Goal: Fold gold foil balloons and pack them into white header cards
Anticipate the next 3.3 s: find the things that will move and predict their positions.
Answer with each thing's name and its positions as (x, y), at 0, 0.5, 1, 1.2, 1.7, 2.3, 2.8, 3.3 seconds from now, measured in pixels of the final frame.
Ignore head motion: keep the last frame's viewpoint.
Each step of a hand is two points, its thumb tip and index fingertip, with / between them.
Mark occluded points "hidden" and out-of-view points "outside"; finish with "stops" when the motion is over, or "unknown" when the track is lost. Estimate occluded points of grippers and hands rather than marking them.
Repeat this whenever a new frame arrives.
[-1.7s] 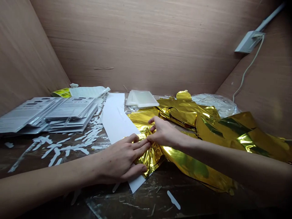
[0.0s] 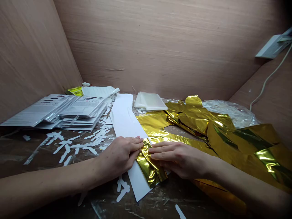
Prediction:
folded gold foil balloon: (150, 164) (144, 164) (138, 160) (136, 157) (137, 156) (139, 160) (146, 165) (147, 166)
left hand: (143, 151)/(152, 151) (132, 142)/(137, 139) (128, 144)/(131, 146) (127, 145)/(132, 145) (131, 151)/(136, 141) (133, 160)/(136, 151) (130, 162)/(142, 155) (131, 163)/(145, 158)
right hand: (162, 164)/(147, 163) (153, 168)/(138, 161) (151, 163)/(137, 161) (150, 163)/(137, 158) (149, 163)/(136, 155) (150, 166)/(136, 158) stops

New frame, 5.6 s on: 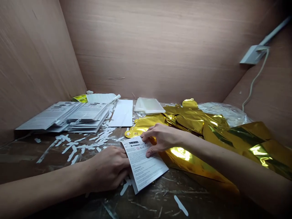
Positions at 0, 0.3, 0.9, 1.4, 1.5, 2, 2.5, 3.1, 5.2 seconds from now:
white printed header card: (144, 163) (139, 154) (142, 122) (146, 115) (146, 115) (147, 112) (147, 111) (147, 116) (168, 103)
left hand: (132, 168)/(132, 176) (126, 160)/(127, 158) (134, 122)/(134, 120) (133, 139)/(136, 114) (134, 136)/(137, 118) (134, 130)/(137, 122) (131, 123)/(134, 122) (129, 139)/(136, 131) (153, 92)/(151, 93)
right hand: (148, 154)/(146, 146) (148, 157)/(132, 135) (156, 133)/(153, 127) (158, 128)/(159, 131) (158, 129)/(159, 131) (159, 130)/(158, 132) (159, 130)/(159, 132) (163, 134)/(161, 133) (178, 108)/(175, 109)

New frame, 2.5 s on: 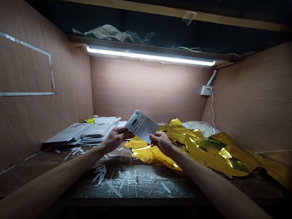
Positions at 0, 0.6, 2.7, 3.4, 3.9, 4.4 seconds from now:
white printed header card: (141, 127) (142, 131) (161, 122) (150, 138) (151, 136) (152, 135)
clear plastic sleeve: hidden hidden (145, 125) (132, 114) (130, 116) (130, 118)
left hand: (131, 131)/(133, 131) (130, 141)/(134, 137) (146, 114)/(144, 115) (135, 125)/(133, 123) (135, 125)/(135, 124) (137, 127)/(136, 126)
right hand: (149, 135)/(150, 139) (151, 138)/(151, 140) (163, 124)/(162, 125) (156, 136)/(159, 139) (157, 135)/(159, 138) (157, 133)/(159, 138)

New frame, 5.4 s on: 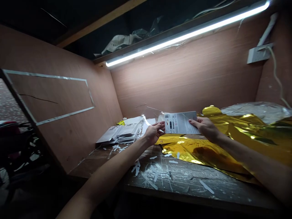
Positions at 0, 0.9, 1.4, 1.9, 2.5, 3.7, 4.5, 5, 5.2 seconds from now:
white printed header card: (182, 123) (179, 122) (181, 123) (179, 123) (178, 123) (171, 121) (166, 122) stops
clear plastic sleeve: (150, 116) (151, 115) (153, 116) (153, 114) (153, 114) (151, 115) (151, 117) (159, 119) (161, 120)
left hand: (161, 123)/(165, 122) (168, 129)/(166, 122) (173, 134)/(169, 121) (168, 127)/(167, 124) (169, 128)/(167, 125) (162, 123)/(165, 122) (163, 121)/(162, 122) (163, 120)/(162, 121) (165, 121)/(164, 122)

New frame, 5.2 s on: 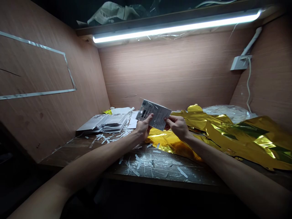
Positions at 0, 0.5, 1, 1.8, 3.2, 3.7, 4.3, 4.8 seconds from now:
white printed header card: (154, 114) (154, 114) (152, 113) (159, 123) (156, 122) (152, 116) stops
clear plastic sleeve: (150, 113) (154, 114) (152, 113) (159, 123) (156, 122) (154, 117) stops
thin white straw: hidden hidden hidden hidden hidden (189, 96) (172, 114) (176, 109)
left hand: (155, 114)/(154, 115) (157, 114)/(155, 116) (154, 113)/(152, 114) (162, 124)/(161, 123) (158, 120)/(158, 120) (152, 115)/(153, 115) (149, 116)/(152, 114) (149, 116)/(153, 113)
right hand: (163, 119)/(165, 124) (163, 119)/(164, 123) (163, 119)/(163, 120) (201, 108)/(202, 108) (202, 109)/(201, 109) (194, 92)/(195, 92) (181, 108)/(182, 107) (186, 103)/(188, 102)

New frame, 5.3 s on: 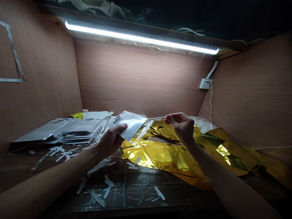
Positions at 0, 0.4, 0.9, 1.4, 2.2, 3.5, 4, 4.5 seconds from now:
white printed header card: (129, 125) (132, 128) (132, 129) (134, 125) (134, 131) (137, 145) stops
clear plastic sleeve: (131, 126) (133, 129) (132, 129) (134, 125) (134, 131) (137, 145) stops
thin white straw: (156, 119) (149, 122) hidden hidden hidden hidden hidden hidden
left hand: (127, 126)/(128, 124) (134, 131)/(135, 129) (133, 131)/(135, 130) (135, 137)/(136, 129) (137, 140)/(134, 136) (136, 159)/(135, 160) (126, 154)/(129, 161) (121, 150)/(128, 152)
right hand: (167, 116)/(169, 117) (154, 127)/(155, 128) (152, 135)/(148, 130) (148, 136)/(146, 134) (136, 146)/(136, 149) (147, 153)/(145, 154) (147, 152)/(147, 155) (149, 148)/(147, 147)

